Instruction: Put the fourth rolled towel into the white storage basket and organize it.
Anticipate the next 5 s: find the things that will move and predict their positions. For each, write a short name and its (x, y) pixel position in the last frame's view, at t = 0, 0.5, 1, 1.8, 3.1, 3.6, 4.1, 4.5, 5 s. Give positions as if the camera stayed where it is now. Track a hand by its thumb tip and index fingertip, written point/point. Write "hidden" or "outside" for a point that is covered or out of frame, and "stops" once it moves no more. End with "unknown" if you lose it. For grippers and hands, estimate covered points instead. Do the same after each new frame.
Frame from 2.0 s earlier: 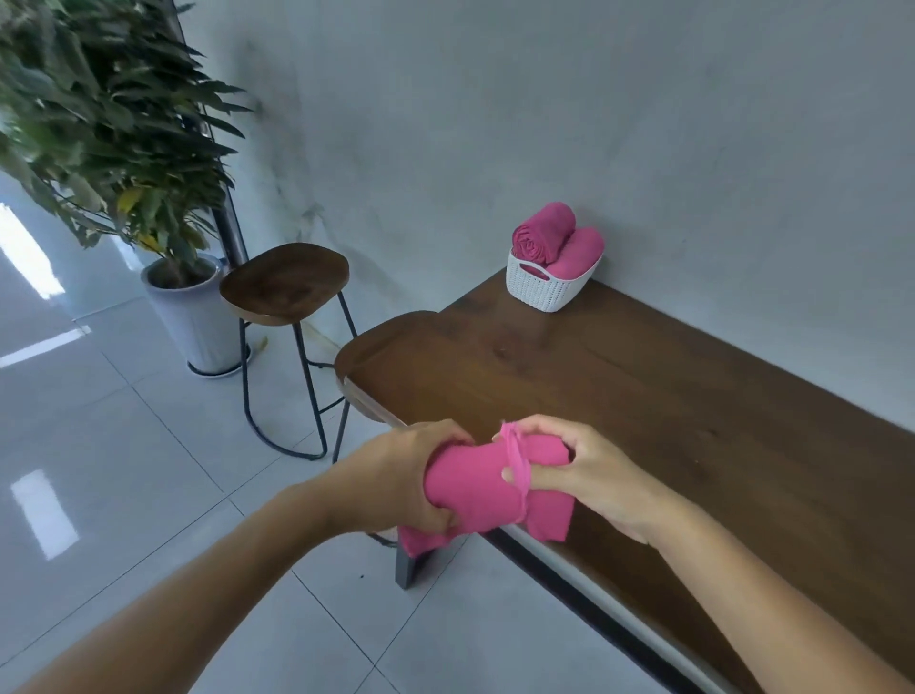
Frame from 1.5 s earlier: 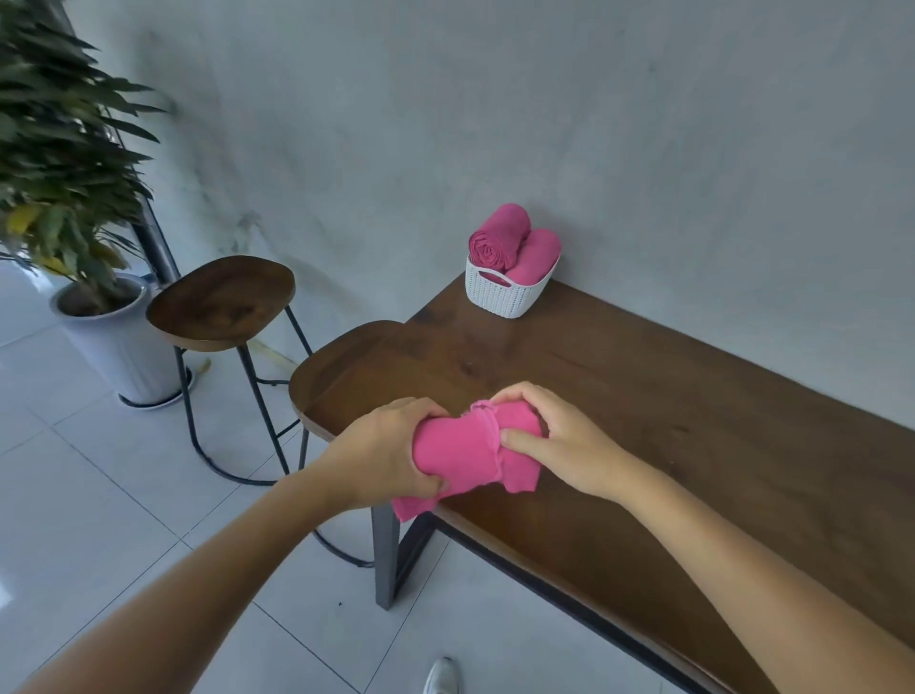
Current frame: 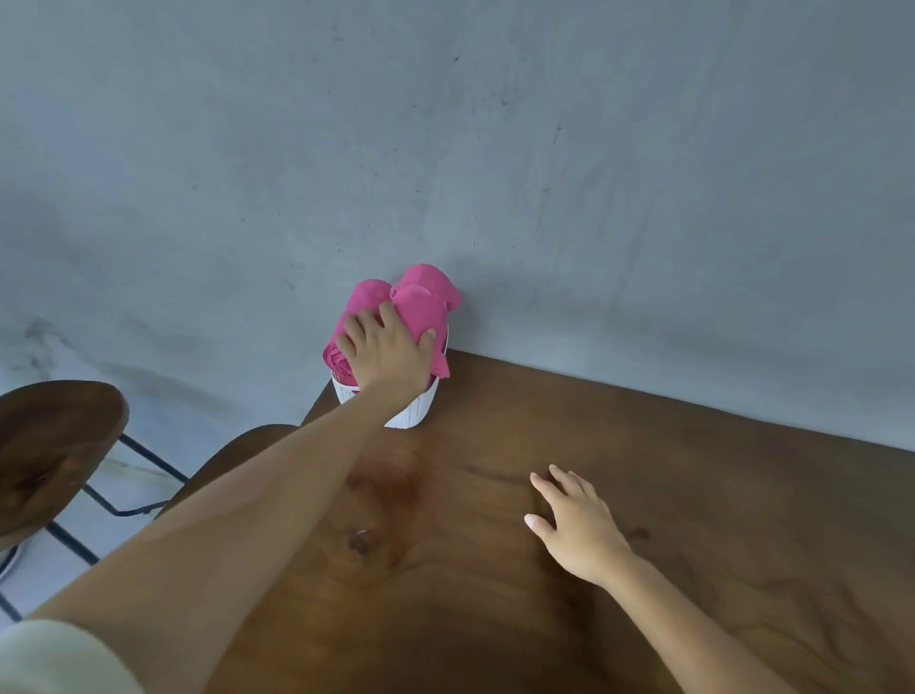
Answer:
white storage basket: (396, 396) (396, 396) (386, 389) (388, 459) (397, 628) stops
rolled pink towel: (422, 315) (417, 321) (424, 333) (410, 395) (425, 643) (513, 632) outside outside outside
rolled pink towel: (356, 325) (356, 325) (367, 329) (374, 390) (371, 541) (390, 528) (381, 513) (304, 531) (301, 581)
rolled pink towel: hidden hidden (400, 340) hidden hidden (450, 584) stops
left hand: (429, 332)/(387, 316) (404, 318)/(379, 305) (351, 326)/(349, 333) (356, 408)/(351, 393) (336, 564)/(329, 500) (412, 598)/(396, 495) (363, 582)/(369, 475) (284, 594)/(278, 495) (304, 629)/(319, 513)
right hand: (529, 510)/(534, 470) (442, 329)/(466, 331) (404, 324)/(440, 331) (414, 383)/(452, 375) (359, 693)/(434, 587) (527, 684)/(543, 598) outside/(590, 681) outside/(585, 682) (443, 575)/(483, 519)

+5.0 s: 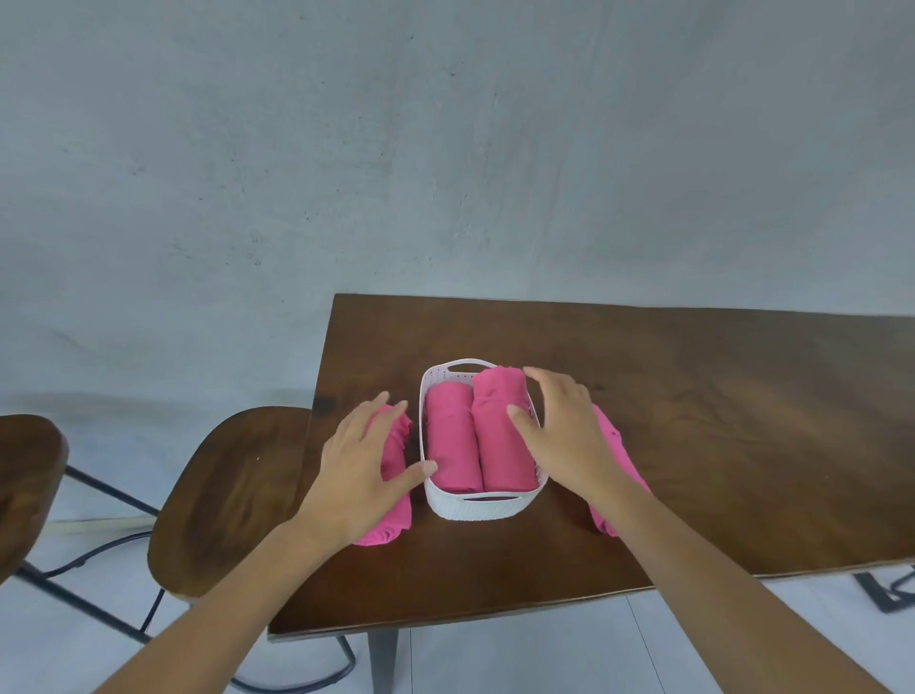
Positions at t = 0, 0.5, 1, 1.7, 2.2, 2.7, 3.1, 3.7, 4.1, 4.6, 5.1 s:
rolled pink towel: (382, 474) (345, 471) stops
rolled pink towel: (503, 429) (505, 432) (500, 427) (595, 426) (599, 440) (584, 436) (532, 414) (509, 426) (509, 435) (507, 443) (524, 444)
rolled pink towel: (452, 436) (452, 436) (452, 436) (475, 435) (493, 437) (483, 410) (452, 399) (456, 411) (459, 429) (458, 435) (461, 439)
left hand: (435, 459)/(405, 398) (447, 492)/(442, 430) (455, 484)/(446, 437) (497, 453)/(472, 408) (523, 456)/(503, 398) (501, 413)/(474, 353) (467, 401)/(439, 351) (475, 413)/(457, 362) (490, 423)/(462, 378) (477, 412)/(464, 421) (471, 424)/(440, 416)
right hand: (513, 404)/(525, 367) (473, 409)/(494, 376) (483, 421)/(500, 369) (577, 395)/(620, 361) (590, 400)/(623, 386) (575, 425)/(597, 393) (518, 403)/(547, 357) (496, 411)/(529, 371) (497, 420)/(506, 399) (489, 431)/(504, 408) (514, 416)/(518, 428)

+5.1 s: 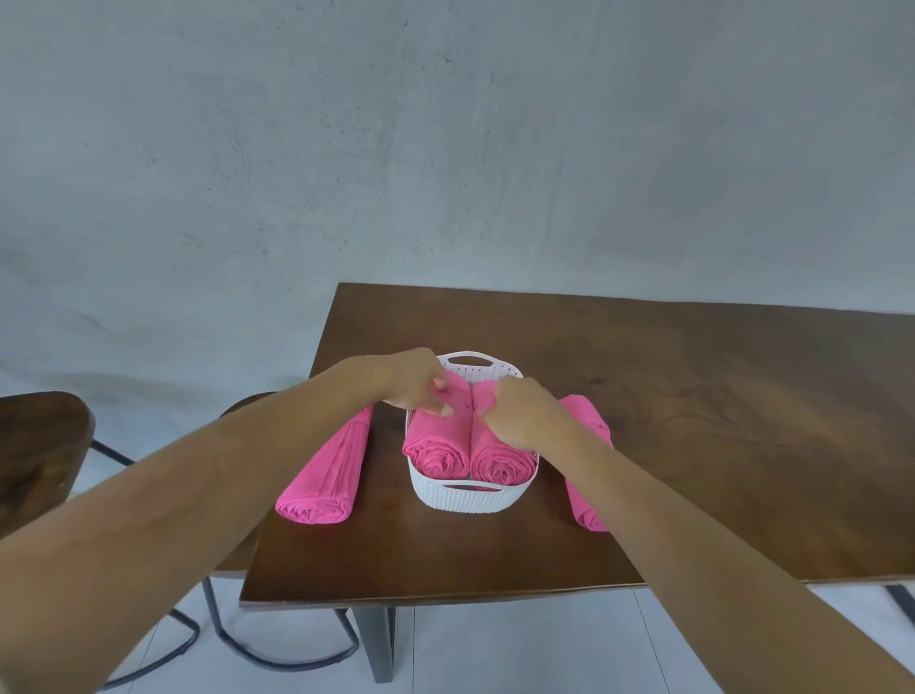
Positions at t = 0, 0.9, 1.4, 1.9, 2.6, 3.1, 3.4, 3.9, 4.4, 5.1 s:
rolled pink towel: (590, 461) (590, 461) (590, 461) (590, 461) (590, 461) (588, 462) (590, 464) (595, 457) (564, 416) (522, 407)
rolled pink towel: (327, 461) (327, 461) (327, 461) (327, 461) (327, 461) (325, 457) (326, 456) (349, 454) (366, 418) (417, 391)
left hand: (450, 411)/(421, 402) (441, 468)/(437, 416) (441, 472)/(444, 402) (441, 472)/(453, 421) (439, 427)/(430, 371) (370, 428)/(335, 379) (343, 415)/(309, 417) (382, 424)/(333, 430) (397, 406)/(385, 399) (453, 367)/(393, 337)
right hand: (491, 403)/(495, 416) (494, 473)/(507, 432) (498, 482)/(492, 416) (483, 458)/(487, 434) (512, 411)/(532, 375) (557, 446)/(602, 398) (553, 454)/(610, 411) (560, 443)/(600, 410) (532, 394)/(557, 376) (505, 375)/(518, 378)

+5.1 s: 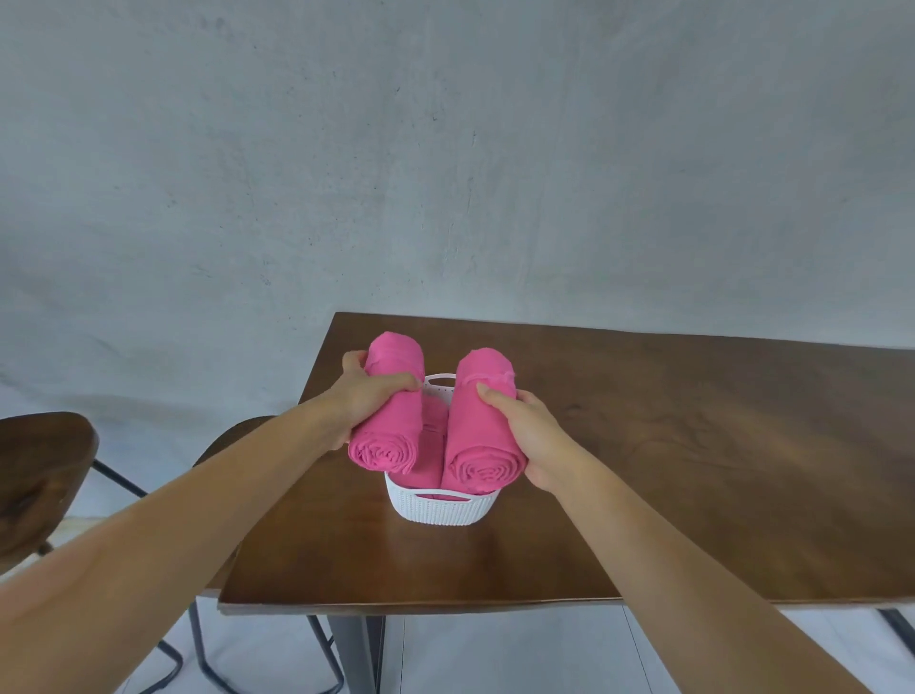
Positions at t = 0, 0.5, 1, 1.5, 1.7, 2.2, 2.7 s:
white storage basket: (443, 464) (443, 464) (448, 465) (418, 427) (399, 401) (375, 349) (371, 338)
rolled pink towel: (483, 419) (474, 426) (475, 424) (440, 385) (421, 359) (389, 308) (387, 299)
rolled pink towel: (389, 403) (416, 421) (421, 420) (392, 386) (376, 361) (355, 314) (354, 302)
left hand: (425, 384)/(375, 358) (447, 383)/(405, 355) (443, 380)/(409, 354) (410, 348)/(379, 329) (393, 325)/(366, 307) (367, 283)/(345, 272) (365, 273)/(343, 266)
right hand: (472, 392)/(489, 397) (459, 392)/(498, 382) (461, 404)/(496, 365) (430, 362)/(462, 333) (412, 337)/(447, 314) (384, 288)/(416, 275) (377, 281)/(413, 275)

